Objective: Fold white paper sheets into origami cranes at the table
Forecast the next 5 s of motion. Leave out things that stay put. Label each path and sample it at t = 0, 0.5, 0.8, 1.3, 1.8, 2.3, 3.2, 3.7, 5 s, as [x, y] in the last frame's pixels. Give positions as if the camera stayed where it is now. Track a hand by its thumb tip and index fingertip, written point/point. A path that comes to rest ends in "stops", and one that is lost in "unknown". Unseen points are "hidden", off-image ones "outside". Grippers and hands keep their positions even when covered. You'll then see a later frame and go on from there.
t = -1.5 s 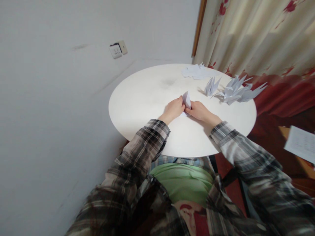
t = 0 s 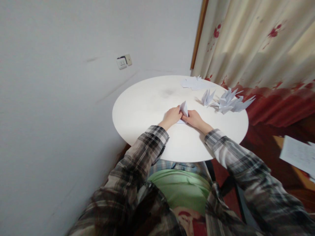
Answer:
partly folded white origami paper: [184, 110] [185, 110] [185, 111] [184, 112] [185, 112] [185, 112] [181, 118] [182, 121] [181, 123]
left hand: [180, 112]/[180, 110] [182, 112]/[182, 110] [182, 113]/[182, 108] [181, 111]/[183, 108] [182, 110]/[183, 108] [182, 110]/[184, 107] [181, 113]/[183, 112] [183, 115]/[181, 116] [183, 109]/[183, 108]

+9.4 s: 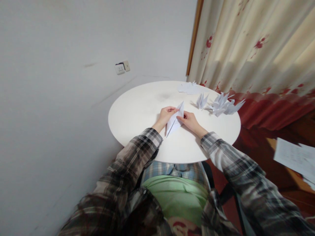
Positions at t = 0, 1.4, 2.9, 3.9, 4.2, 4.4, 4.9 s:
partly folded white origami paper: [174, 122] [180, 118] [179, 119] [181, 118] [179, 116] [175, 113] [176, 107]
left hand: [179, 110]/[177, 110] [178, 116]/[177, 118] [178, 119]/[178, 113] [188, 128]/[185, 121] [183, 122]/[176, 114] [177, 117]/[173, 112] [168, 104]/[168, 105]
right hand: [178, 117]/[179, 118] [187, 116]/[185, 110] [181, 117]/[177, 113] [179, 108]/[179, 105] [180, 110]/[179, 105] [179, 112]/[177, 109] [181, 109]/[184, 100]

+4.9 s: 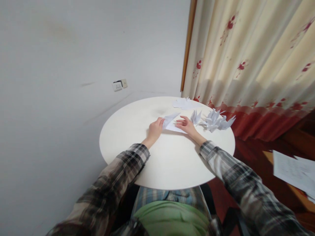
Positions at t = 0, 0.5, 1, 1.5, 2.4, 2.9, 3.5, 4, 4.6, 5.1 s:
partly folded white origami paper: [171, 123] [167, 121] [170, 128] [171, 131] [170, 133] [170, 134] [169, 137] [173, 134] stops
left hand: [163, 121]/[163, 121] [162, 121]/[164, 121] [168, 124]/[168, 121] [167, 129]/[170, 124] [169, 141]/[171, 128] [170, 142]/[171, 129] [168, 133]/[169, 130] [172, 135]/[174, 133] [171, 134]/[170, 136] [170, 134]/[171, 134]
right hand: [176, 126]/[179, 116] [178, 121]/[174, 121] [175, 128]/[177, 122] [176, 130]/[175, 120] [172, 145]/[167, 128] [172, 140]/[168, 131] [176, 135]/[176, 136] [174, 136]/[176, 134] [175, 134]/[175, 135] [177, 134]/[174, 131]

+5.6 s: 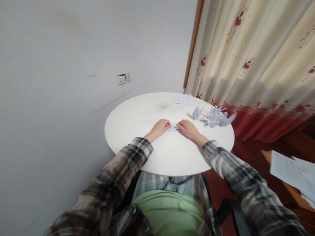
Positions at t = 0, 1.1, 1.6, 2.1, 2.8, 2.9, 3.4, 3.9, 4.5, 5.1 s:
right hand: [177, 125]/[177, 127] [176, 130]/[173, 125] [174, 133]/[173, 126] [173, 132]/[174, 128] [177, 126]/[178, 129] stops

